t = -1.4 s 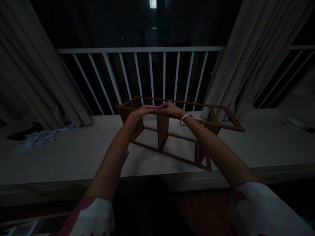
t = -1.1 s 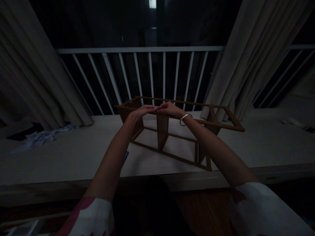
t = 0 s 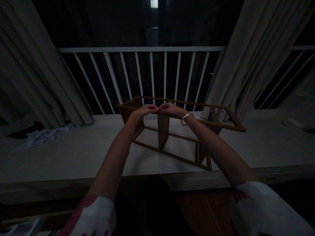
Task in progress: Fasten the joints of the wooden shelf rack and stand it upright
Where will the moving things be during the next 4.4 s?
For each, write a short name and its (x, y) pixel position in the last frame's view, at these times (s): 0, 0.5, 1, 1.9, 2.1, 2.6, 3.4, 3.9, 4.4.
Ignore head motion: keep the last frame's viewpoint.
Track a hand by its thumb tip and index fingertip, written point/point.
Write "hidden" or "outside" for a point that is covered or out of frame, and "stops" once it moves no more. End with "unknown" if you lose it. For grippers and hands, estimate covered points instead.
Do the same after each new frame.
right hand: (160, 112)/(159, 112) (160, 104)/(160, 108) (160, 110)/(159, 108) (161, 108)/(160, 108) (161, 108)/(161, 108) (161, 107)/(161, 105) (161, 111)/(157, 108) stops

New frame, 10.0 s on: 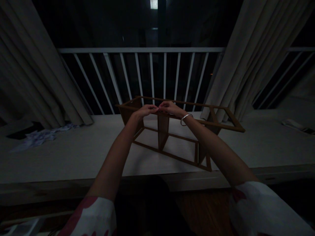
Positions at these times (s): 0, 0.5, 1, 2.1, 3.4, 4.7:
small metal hex key: (161, 108) (160, 107) (160, 107) (158, 106) (157, 107) (154, 108)
left hand: (158, 110)/(159, 111) (158, 110)/(159, 111) (158, 112)/(160, 111) (156, 109)/(159, 104) stops

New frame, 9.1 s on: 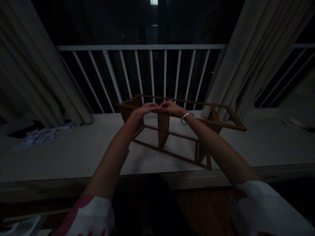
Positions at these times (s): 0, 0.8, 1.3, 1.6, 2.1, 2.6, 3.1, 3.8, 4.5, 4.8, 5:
left hand: (160, 108)/(160, 109) (158, 108)/(160, 109) (158, 110)/(159, 109) (158, 110)/(157, 110) (158, 107)/(158, 109) (159, 106)/(158, 108) (159, 105)/(155, 105) (160, 105)/(156, 109) stops

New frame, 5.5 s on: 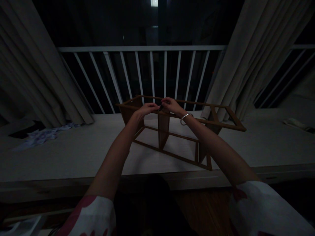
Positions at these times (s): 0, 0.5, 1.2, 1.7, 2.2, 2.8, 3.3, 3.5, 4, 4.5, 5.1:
small metal hex key: (161, 106) (160, 106) (159, 108) (159, 108) hidden hidden hidden hidden (155, 110) stops
right hand: (163, 104)/(162, 102) (161, 105)/(161, 106) (161, 107)/(160, 106) (161, 107)/(159, 107) (161, 108)/(158, 109) stops

